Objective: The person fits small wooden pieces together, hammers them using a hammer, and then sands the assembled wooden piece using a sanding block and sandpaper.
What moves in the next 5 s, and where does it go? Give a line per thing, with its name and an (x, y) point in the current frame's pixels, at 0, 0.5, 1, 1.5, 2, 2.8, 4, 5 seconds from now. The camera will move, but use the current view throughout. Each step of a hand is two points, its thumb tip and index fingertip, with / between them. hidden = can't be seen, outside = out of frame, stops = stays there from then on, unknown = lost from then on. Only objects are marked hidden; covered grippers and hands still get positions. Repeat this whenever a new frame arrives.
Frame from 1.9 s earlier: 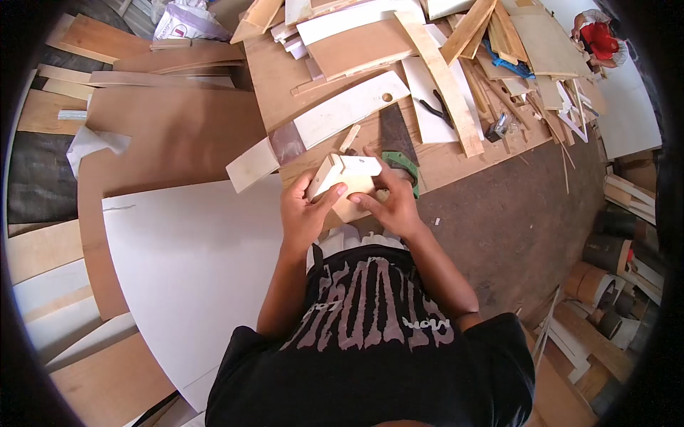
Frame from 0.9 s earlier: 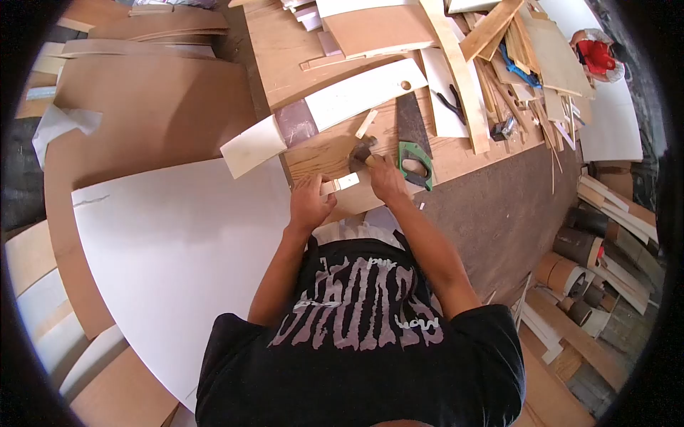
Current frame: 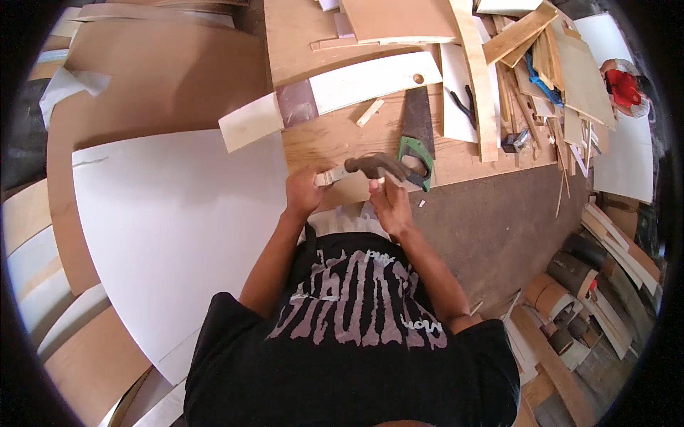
small wooden assembly with angled roof: (336, 179) (334, 180) (328, 169) (341, 151) (361, 166) (360, 170) (325, 175) (394, 206)
claw hammer with wooden handle: (381, 174) (374, 173) (396, 168) (411, 167) (399, 166) (386, 174) (373, 144) (377, 152)
left hand: (331, 179)/(330, 169) (332, 175)/(329, 167) (328, 177)/(313, 163) (341, 156)/(331, 143) (361, 167)/(361, 152) (358, 167)/(357, 154) (290, 162)/(303, 147) (369, 197)/(370, 175)
right hand: (371, 179)/(375, 191) (369, 179)/(375, 189) (392, 168)/(386, 185) (411, 165)/(403, 181) (386, 178)/(396, 177) (380, 188)/(388, 179) (372, 159)/(377, 145) (406, 192)/(408, 168)

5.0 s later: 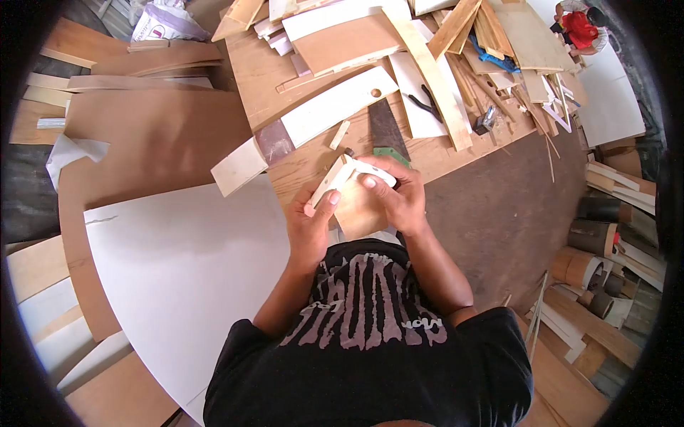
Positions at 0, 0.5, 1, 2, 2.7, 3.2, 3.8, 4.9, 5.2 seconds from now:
small wooden assembly with angled roof: (355, 196) (388, 190) (406, 183) (410, 154) stops
left hand: (330, 193)/(330, 177) (387, 200)/(371, 178) (410, 191)/(401, 172) (419, 145)/(407, 138) (484, 126)/(479, 123) (503, 113)/(502, 105) (488, 126)/(485, 117) (487, 125)/(485, 123) (484, 126)/(483, 124)
right hand: (361, 181)/(359, 161) (400, 198)/(394, 174) (417, 190)/(411, 170) (420, 150)/(420, 141) (505, 136)/(505, 132) (505, 120)/(505, 117) (493, 122)/(493, 118) stops

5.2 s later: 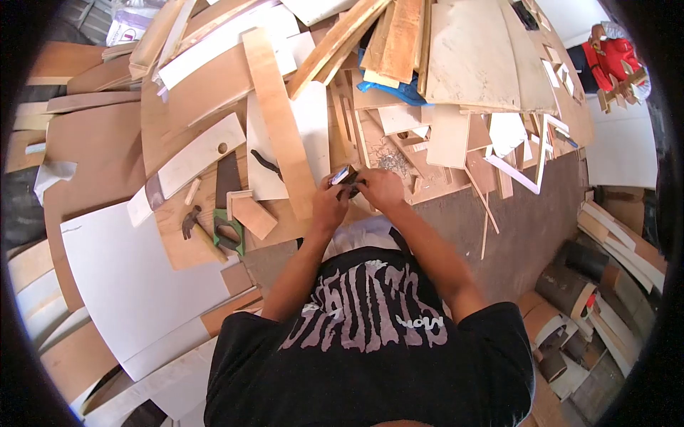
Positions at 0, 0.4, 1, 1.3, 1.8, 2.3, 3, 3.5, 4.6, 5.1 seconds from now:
small wooden assembly with angled roof: (251, 213) (251, 213) (251, 213) (251, 211) (240, 203) (231, 211) (273, 218) (274, 232) (256, 252) (253, 250)
left hand: (348, 190)/(347, 186) (326, 203)/(322, 191) (196, 240)/(191, 236) (218, 221)/(216, 211) (225, 206)/(220, 195) (221, 213)/(216, 203) (275, 221)/(273, 208) (274, 235)/(268, 228) (264, 245)/(252, 243) (264, 241)/(252, 239)
right hand: (357, 185)/(360, 180) (357, 185)/(359, 180) (215, 231)/(219, 225) (238, 209)/(246, 205) (245, 209)/(253, 207) (237, 218)/(239, 217) (287, 217)/(286, 217) (285, 229)/(285, 230) (263, 239)/(266, 236) (257, 234)/(252, 230)

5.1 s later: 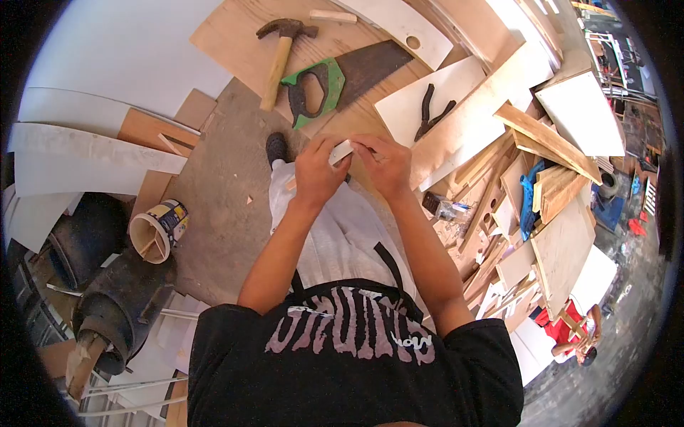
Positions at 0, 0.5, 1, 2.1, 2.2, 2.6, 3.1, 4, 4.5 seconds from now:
small wooden assembly with angled roof: (340, 153) (338, 150) (327, 143) (352, 126) (346, 125) (334, 125) (334, 125) (334, 125) (345, 147)
claw hammer with wooden handle: (282, 51) (282, 51) (282, 51) (282, 51) (282, 51) (282, 51) (287, 47) (387, 124) (378, 147)
left hand: (348, 155)/(343, 139) (350, 150)/(343, 136) (342, 146)/(333, 128) (353, 108)/(353, 92) (347, 108)/(347, 95) (289, 98)/(287, 86) (250, 87)/(249, 84) (328, 142)/(324, 135) (336, 168)/(335, 164)
right hand: (357, 144)/(357, 134) (355, 143)/(357, 136) (358, 118)/(361, 111) (373, 114)/(378, 113) (363, 109)/(367, 108) (300, 88)/(301, 88) (274, 54)/(300, 45) (366, 127)/(383, 120) (359, 147)/(367, 136)

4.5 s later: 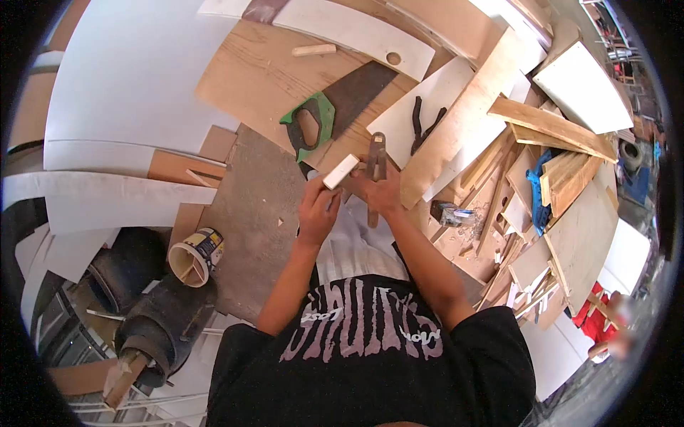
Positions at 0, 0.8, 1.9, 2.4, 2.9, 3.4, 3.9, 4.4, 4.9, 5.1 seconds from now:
small wooden assembly with angled roof: (341, 173) (333, 198) (333, 196) (337, 190) (343, 189) (343, 187) (336, 186) (303, 208) (295, 210) (292, 210)
claw hammer with wooden handle: (376, 167) (370, 176) (367, 174) (367, 174) (366, 174) (368, 174) (380, 180) (370, 208) (360, 218) (363, 224)
left hand: (338, 193)/(335, 189) (328, 216)/(326, 212) (337, 205)/(335, 198) (340, 197)/(340, 190) (343, 192)/(342, 186) (345, 191)/(342, 186) (346, 192)/(342, 187) (346, 195)/(342, 192) stops
right hand: (357, 170)/(364, 157) (348, 188)/(349, 178) (353, 193)/(348, 178) (347, 195)/(343, 180) (347, 195)/(344, 178) (347, 196)/(344, 179) (361, 196)/(365, 179) (359, 220)/(363, 204) (352, 230)/(354, 211) (354, 240)/(353, 226)

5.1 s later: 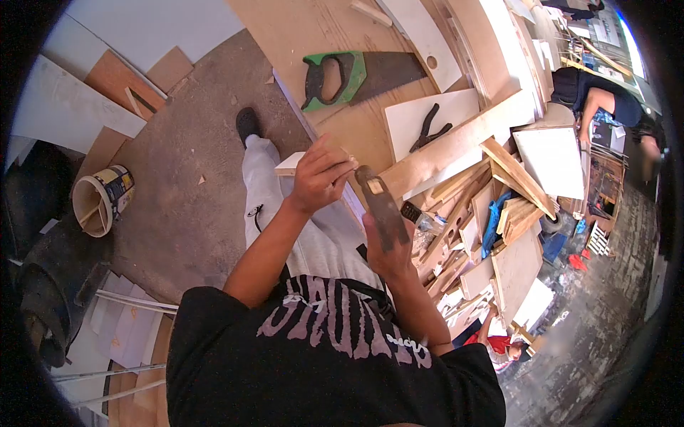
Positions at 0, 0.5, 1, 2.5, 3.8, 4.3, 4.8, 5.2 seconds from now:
small wooden assembly with angled roof: (294, 164) (294, 164) (293, 164) (352, 151) (304, 150) (305, 148) (354, 153) (349, 159)
claw hammer with wooden handle: (382, 205) (371, 203) (379, 208) (385, 173) (385, 190) (397, 190) stops
left hand: (349, 169)/(353, 166) (349, 168)/(353, 167) (350, 167)/(354, 165) (351, 161)/(361, 153) (353, 164)/(361, 158) (353, 167)/(360, 158) (365, 159)/(368, 140) (358, 162)/(358, 142)
right hand: (359, 221)/(367, 204) (358, 216)/(362, 202) (356, 221)/(363, 207) (365, 173)/(368, 170) (365, 204)/(367, 191) (367, 199)/(369, 193) (366, 197)/(371, 193) (377, 195)/(375, 194)

